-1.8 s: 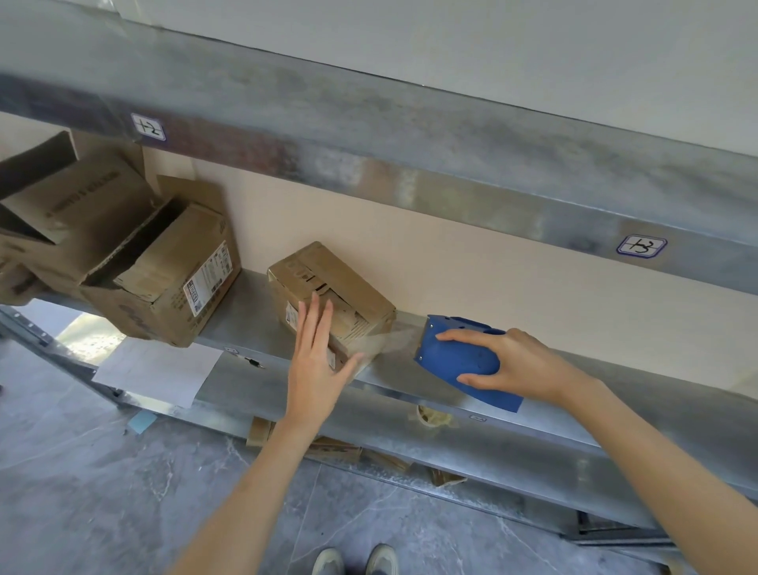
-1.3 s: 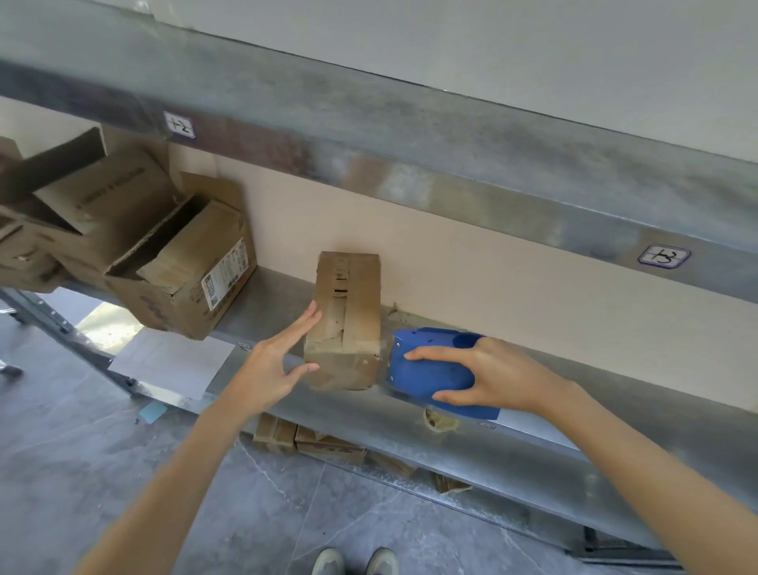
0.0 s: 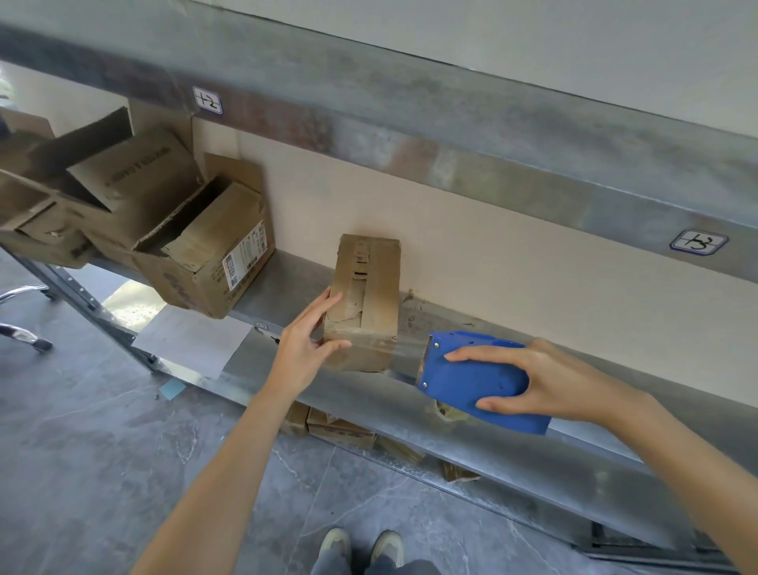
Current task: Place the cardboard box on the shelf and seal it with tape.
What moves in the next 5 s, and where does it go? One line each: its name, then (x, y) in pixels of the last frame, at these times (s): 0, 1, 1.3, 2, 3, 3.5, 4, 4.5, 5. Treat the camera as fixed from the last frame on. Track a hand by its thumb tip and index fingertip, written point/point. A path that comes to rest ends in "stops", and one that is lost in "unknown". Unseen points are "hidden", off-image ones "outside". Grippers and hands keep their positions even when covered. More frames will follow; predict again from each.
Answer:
blue tape dispenser: (483, 379) (452, 344) (461, 335) (464, 333) (476, 331) stops
left hand: (351, 344)/(342, 293) (352, 343)/(337, 288) (356, 349)/(343, 296) (355, 349)/(346, 297) (347, 334)/(341, 300) (338, 326)/(341, 299) (330, 325)/(342, 300) (345, 329)/(341, 302) (361, 348)/(339, 302)
right hand: (480, 400)/(452, 356) (426, 385)/(414, 341) (434, 336)/(433, 298) (443, 343)/(454, 294) (388, 333)/(396, 291) (404, 324)/(401, 294) (418, 329)/(400, 291) (397, 322)/(396, 297) (370, 346)/(387, 298)

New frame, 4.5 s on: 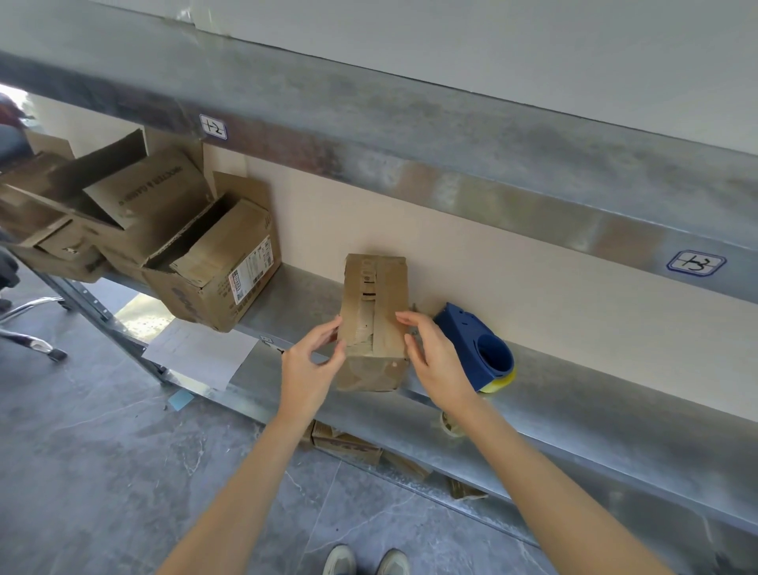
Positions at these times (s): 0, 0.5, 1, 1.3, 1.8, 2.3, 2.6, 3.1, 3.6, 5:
small brown cardboard box: (374, 321) (373, 320) (369, 319) (361, 314) (363, 317) (369, 325) stops
left hand: (347, 344)/(343, 317) (362, 363)/(341, 317) (350, 357)/(338, 314) (328, 341)/(321, 310) (340, 334)/(308, 294) (337, 295)/(318, 271) (354, 302)/(336, 273) (352, 299)/(336, 272) (350, 300)/(335, 277) (344, 335)/(321, 276)
right hand: (399, 337)/(397, 313) (372, 362)/(389, 313) (390, 366)/(388, 313) (360, 360)/(370, 326) (369, 334)/(377, 304) (398, 297)/(408, 280) (381, 309)/(383, 280) (382, 306)/(385, 281) (385, 303)/(392, 281) (424, 332)/(415, 299)

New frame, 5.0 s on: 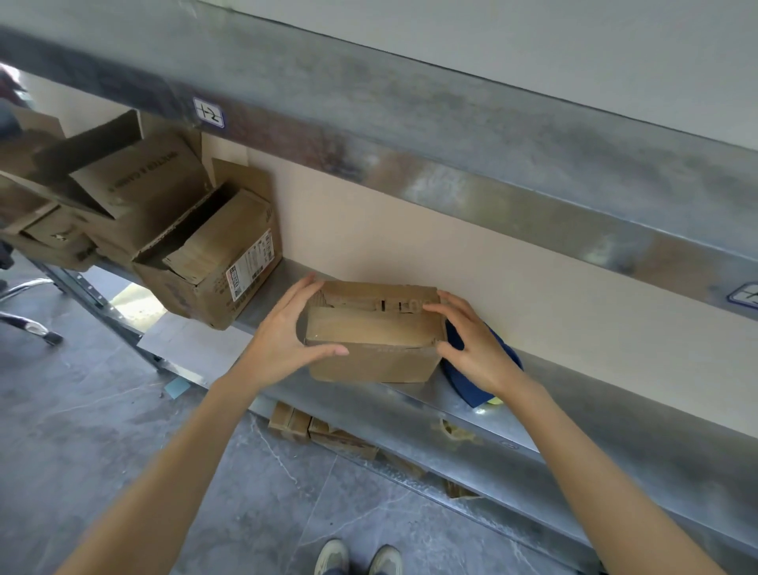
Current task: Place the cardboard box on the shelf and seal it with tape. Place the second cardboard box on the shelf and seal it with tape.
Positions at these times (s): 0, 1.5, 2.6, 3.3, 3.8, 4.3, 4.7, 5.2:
small brown cardboard box: (375, 331) (368, 315) (492, 301) outside outside outside outside outside
left hand: (347, 343)/(324, 277) (347, 311)/(322, 267) (436, 298)/(426, 223) outside outside outside outside outside
right hand: (432, 341)/(423, 305) (404, 284)/(430, 258) (508, 341)/(570, 313) outside outside outside outside outside

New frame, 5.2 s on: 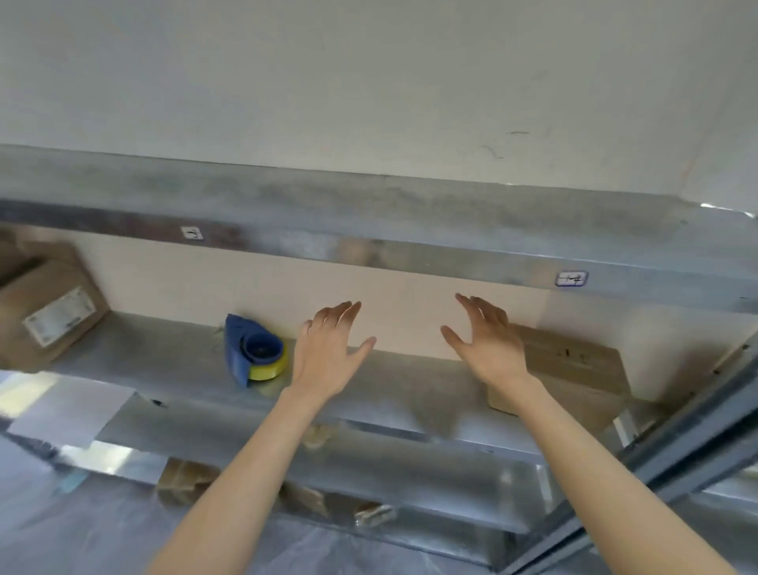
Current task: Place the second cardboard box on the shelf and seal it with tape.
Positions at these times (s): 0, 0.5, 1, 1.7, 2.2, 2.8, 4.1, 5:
cardboard box with white shipping label: (45, 311) (45, 311) (45, 311) (45, 311) (39, 315) (107, 325) (131, 329) (138, 324)
left hand: (373, 337)/(355, 308) (125, 346)/(118, 311) outside outside outside outside/(14, 280) (50, 290)/(50, 264) (50, 282)/(46, 262)
right hand: (445, 325)/(461, 292) (222, 327)/(245, 284) (55, 318)/(80, 277) (32, 274)/(45, 248) (43, 272)/(53, 261) (112, 302)/(127, 287) (124, 305)/(128, 296) (131, 297)/(147, 272)

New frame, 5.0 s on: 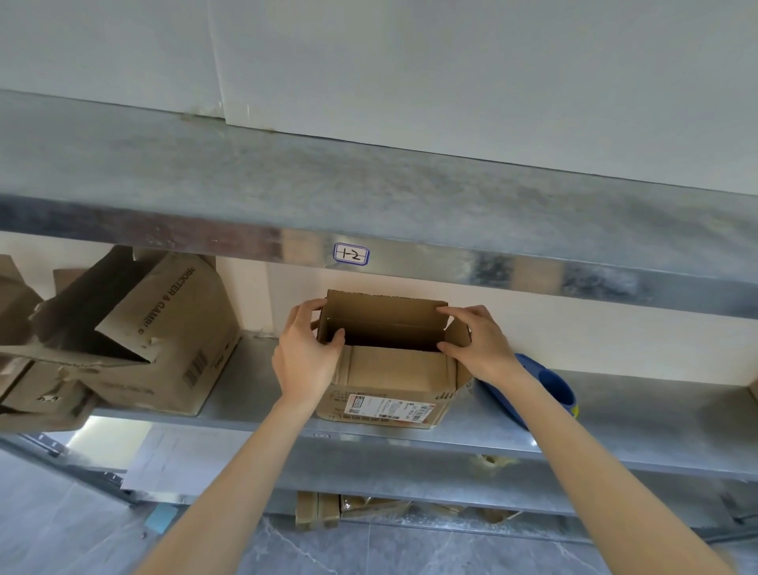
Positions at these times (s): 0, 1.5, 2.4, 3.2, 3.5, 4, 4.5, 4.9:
blue tape dispenser: (542, 388) (542, 388) (542, 388) (542, 388) (530, 389) (524, 391) (520, 388) (537, 376)
cardboard box with white shipping label: (388, 364) (391, 369) (388, 377) (415, 377) (425, 378) stops
left hand: (340, 329)/(326, 301) (350, 377)/(330, 307) (342, 368)/(327, 308) (391, 373)/(383, 348) (392, 375)/(386, 348) (394, 374)/(388, 349) (395, 380)/(388, 349) (395, 381)/(387, 348)
right hand: (438, 342)/(439, 306) (427, 356)/(434, 318) (433, 365)/(449, 313) (455, 353)/(456, 338) (513, 370)/(525, 345) (520, 402)/(524, 354) (519, 409)/(516, 344) (526, 379)/(537, 331)

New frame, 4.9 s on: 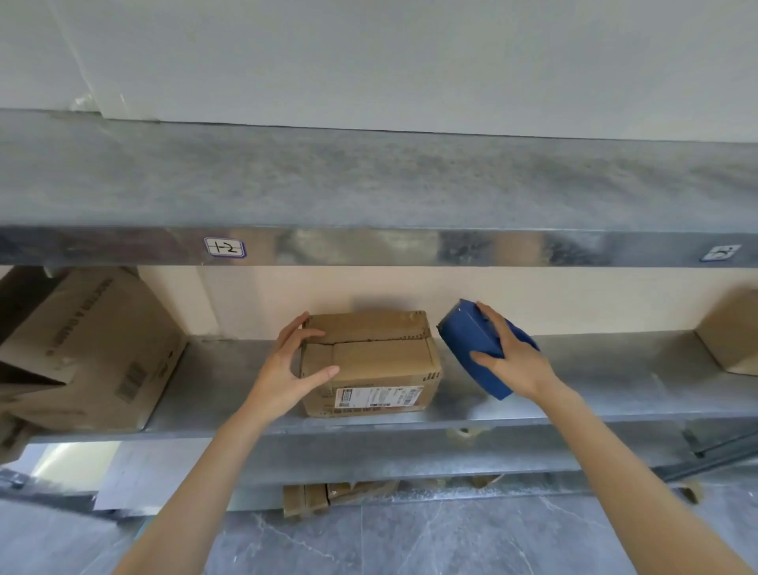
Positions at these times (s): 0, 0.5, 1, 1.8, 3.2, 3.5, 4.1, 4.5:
blue tape dispenser: (487, 346) (377, 333) (358, 342) (356, 361) (400, 361) (387, 355) (399, 355) (435, 336)
left hand: (337, 369)/(328, 337) (337, 374)/(327, 338) (340, 373)/(321, 333) (305, 343)/(310, 321) (315, 338)/(330, 330) (309, 337)/(321, 328) (240, 339)/(248, 330) (254, 332)/(262, 322)
right hand: (472, 351)/(479, 302) (375, 344)/(367, 283) (362, 341)/(347, 296) (359, 374)/(341, 335) (394, 376)/(365, 338) (384, 373)/(356, 334) (403, 373)/(376, 335) (432, 354)/(406, 314)

